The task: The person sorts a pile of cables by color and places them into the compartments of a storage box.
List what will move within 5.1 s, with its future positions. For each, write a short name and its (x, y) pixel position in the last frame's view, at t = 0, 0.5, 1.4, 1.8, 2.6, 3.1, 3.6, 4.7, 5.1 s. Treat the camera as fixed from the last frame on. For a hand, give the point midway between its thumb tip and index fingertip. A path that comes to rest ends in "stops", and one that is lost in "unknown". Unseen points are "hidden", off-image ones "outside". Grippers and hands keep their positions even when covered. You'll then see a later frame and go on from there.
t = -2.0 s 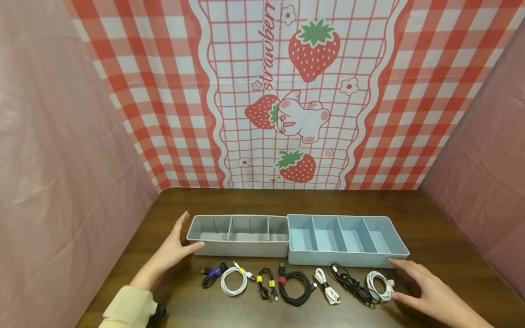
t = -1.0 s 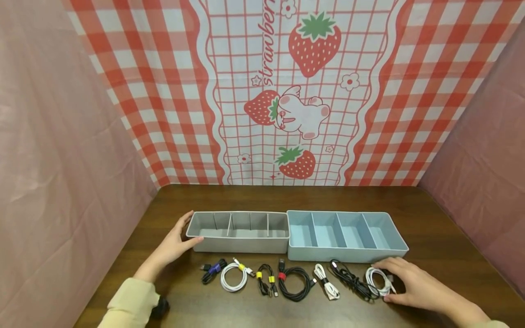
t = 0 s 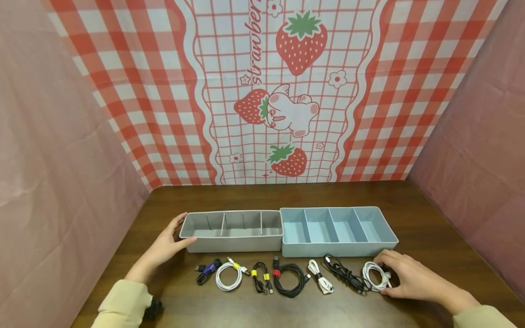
coiled white cable with white tie: (376, 276) (378, 272) (370, 250) (358, 237) (327, 209) (305, 203) (290, 209) (276, 222) (275, 223)
right hand: (380, 278) (383, 273) (375, 250) (364, 236) (334, 210) (312, 205) (297, 210) (285, 222) (286, 223)

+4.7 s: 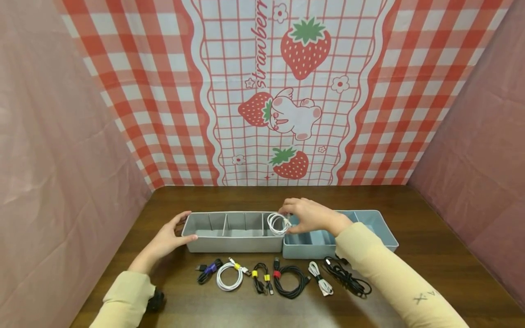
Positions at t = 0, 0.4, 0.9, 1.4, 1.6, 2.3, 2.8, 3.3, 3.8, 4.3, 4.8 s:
right hand: (287, 223) (288, 224) (286, 224) (283, 223) (283, 222) (292, 219) (302, 218) (312, 220) (322, 231) (324, 250) (324, 270)

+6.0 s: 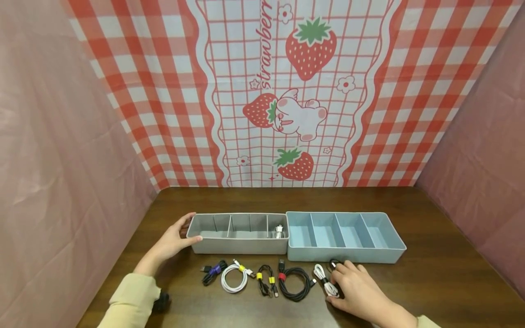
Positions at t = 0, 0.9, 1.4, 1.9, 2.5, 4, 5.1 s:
bundled white cable with black tie: (326, 282) (325, 280) (324, 278) (326, 273) (326, 257) (306, 220) (282, 205)
right hand: (334, 290) (335, 288) (336, 281) (336, 273) (335, 255) (316, 218) (291, 203)

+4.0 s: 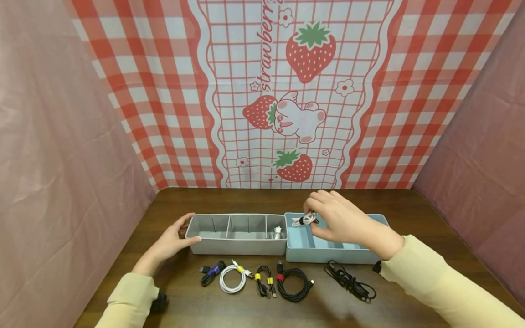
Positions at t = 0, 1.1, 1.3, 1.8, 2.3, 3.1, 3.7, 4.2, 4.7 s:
bundled white cable with black tie: (304, 220) (281, 205) (277, 207) (271, 212) (267, 219) (264, 223) stops
right hand: (314, 219) (290, 204) (286, 205) (280, 210) (276, 216) (270, 220) (266, 222) stops

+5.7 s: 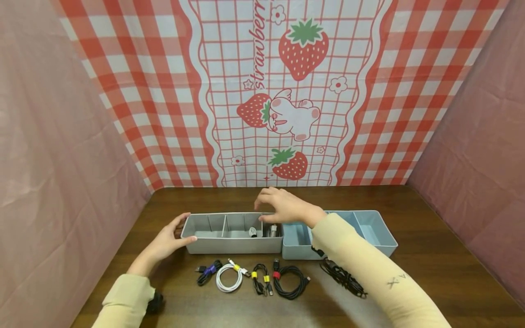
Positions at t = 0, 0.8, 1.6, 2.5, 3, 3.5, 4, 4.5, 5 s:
right hand: (262, 214) (257, 225) (248, 253) (244, 276) (246, 277) (246, 270) (252, 270) stops

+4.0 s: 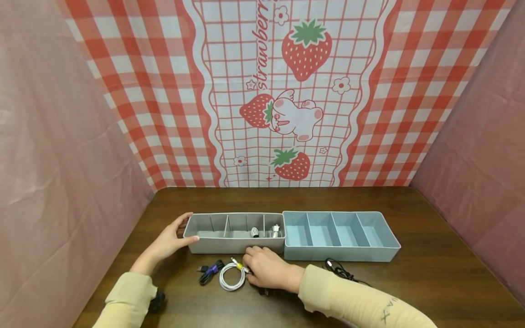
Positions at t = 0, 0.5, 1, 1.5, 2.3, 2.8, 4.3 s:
coiled white cable with yellow tie: (233, 274) (234, 281) (233, 280) (238, 276) (240, 264) (237, 252) (223, 226)
right hand: (254, 271) (254, 273) (253, 271) (255, 268) (251, 258) (247, 247) (234, 224)

